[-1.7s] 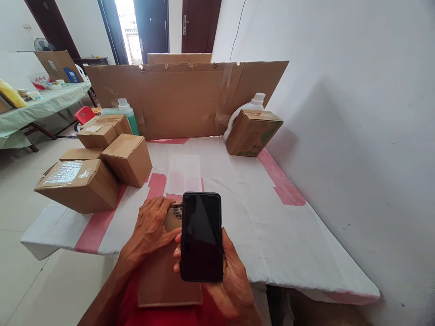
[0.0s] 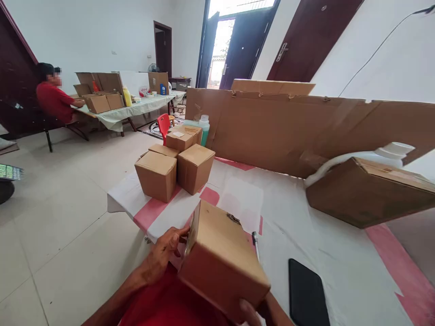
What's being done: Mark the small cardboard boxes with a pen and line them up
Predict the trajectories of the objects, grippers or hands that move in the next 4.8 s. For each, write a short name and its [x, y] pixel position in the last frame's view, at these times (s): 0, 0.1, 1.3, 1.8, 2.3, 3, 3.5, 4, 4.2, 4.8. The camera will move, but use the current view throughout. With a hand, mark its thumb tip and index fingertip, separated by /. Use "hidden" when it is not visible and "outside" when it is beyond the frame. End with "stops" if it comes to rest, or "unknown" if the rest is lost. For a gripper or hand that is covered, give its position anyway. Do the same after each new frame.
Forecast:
taped brown cardboard box: [221, 258] [218, 238] [136, 190] stops
cardboard box with green print: [367, 193] [367, 193] [367, 193] [367, 193] [354, 193] [232, 192] [205, 217] [227, 206] [226, 211] [203, 216]
left hand: [179, 235]/[194, 231] [174, 225]/[191, 219] [207, 241]/[191, 204] [297, 208]/[294, 188] [352, 168]/[340, 170] unknown

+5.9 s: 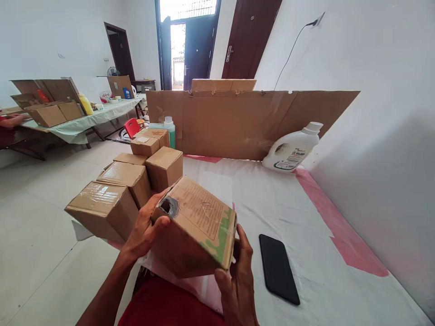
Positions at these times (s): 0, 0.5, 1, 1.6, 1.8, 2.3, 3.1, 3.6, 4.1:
black smartphone: [279, 268] [279, 268] [279, 268] [279, 268] [279, 268] [279, 268] [279, 268] [271, 261] [272, 261]
black and clear pen: [240, 247] [240, 247] [240, 247] [262, 242] [365, 269] [274, 258] [234, 231] [232, 246] [232, 246]
cardboard box with green print: [195, 226] [202, 232] [206, 243] [210, 248] [212, 250] [211, 254] [200, 251] [197, 250] [201, 253]
left hand: [167, 218]/[173, 189] [194, 208]/[193, 182] [199, 219]/[195, 189] [198, 225]/[194, 193] [201, 230]/[196, 195] [205, 241]/[198, 201] [185, 225]/[179, 196] [186, 221]/[177, 195] [188, 225]/[178, 197]
right hand: [226, 262]/[239, 224] [220, 270]/[211, 261] [234, 280]/[222, 260] [258, 238]/[261, 252] [317, 245]/[313, 249] [228, 237]/[227, 238] [233, 244]/[234, 245] [276, 266]/[296, 272] [268, 267]/[290, 271]

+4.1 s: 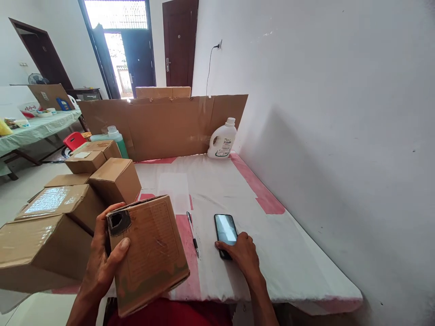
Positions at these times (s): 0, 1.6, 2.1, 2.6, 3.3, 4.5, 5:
cardboard box with green print: [148, 254] hidden hidden [145, 250] hidden [147, 238] [165, 177]

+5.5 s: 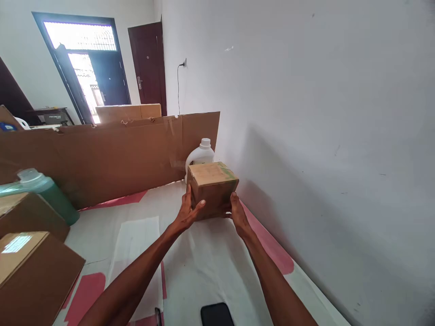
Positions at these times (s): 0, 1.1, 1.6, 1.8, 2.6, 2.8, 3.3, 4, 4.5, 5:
black and clear pen: [158, 317] [158, 317] [158, 317] [158, 317] [158, 317] [158, 320] outside outside outside outside
cardboard box with green print: [212, 189] [205, 183] stops
small plain cardboard box: [34, 279] [34, 279] [66, 291] [80, 300] outside outside outside outside outside outside
left hand: [203, 200]/[189, 184] outside outside outside outside outside outside outside unknown

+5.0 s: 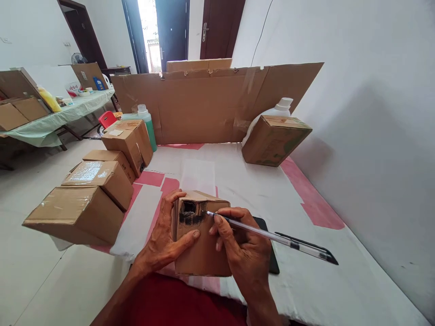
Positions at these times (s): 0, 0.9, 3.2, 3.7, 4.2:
black smartphone: [271, 250] [271, 250] [187, 263] [201, 258] [213, 248]
black and clear pen: [272, 236] [218, 219] hidden hidden hidden
small plain cardboard box: [202, 235] [202, 234] [203, 218] [211, 206] hidden
left hand: [195, 231]/[186, 195] [197, 222]/[182, 191] [180, 213]/[178, 196] [189, 234]/[181, 196] unknown
right hand: [215, 216]/[217, 217] [224, 230]/[227, 231] [199, 258]/[166, 256] [214, 244]/[177, 247] [237, 239]/[196, 239]

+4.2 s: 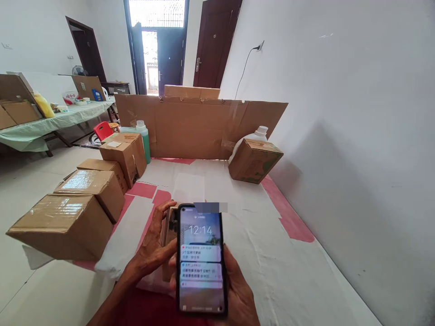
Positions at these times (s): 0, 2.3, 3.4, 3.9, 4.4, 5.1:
black smartphone: [201, 260] [243, 238] stops
taped brown cardboard box: [61, 227] [61, 227] [61, 227] [61, 227] [110, 238] [168, 212]
small plain cardboard box: hidden [172, 210] [269, 170] [232, 173] stops
right hand: [223, 243]/[188, 244] [189, 224]/[184, 217] unknown

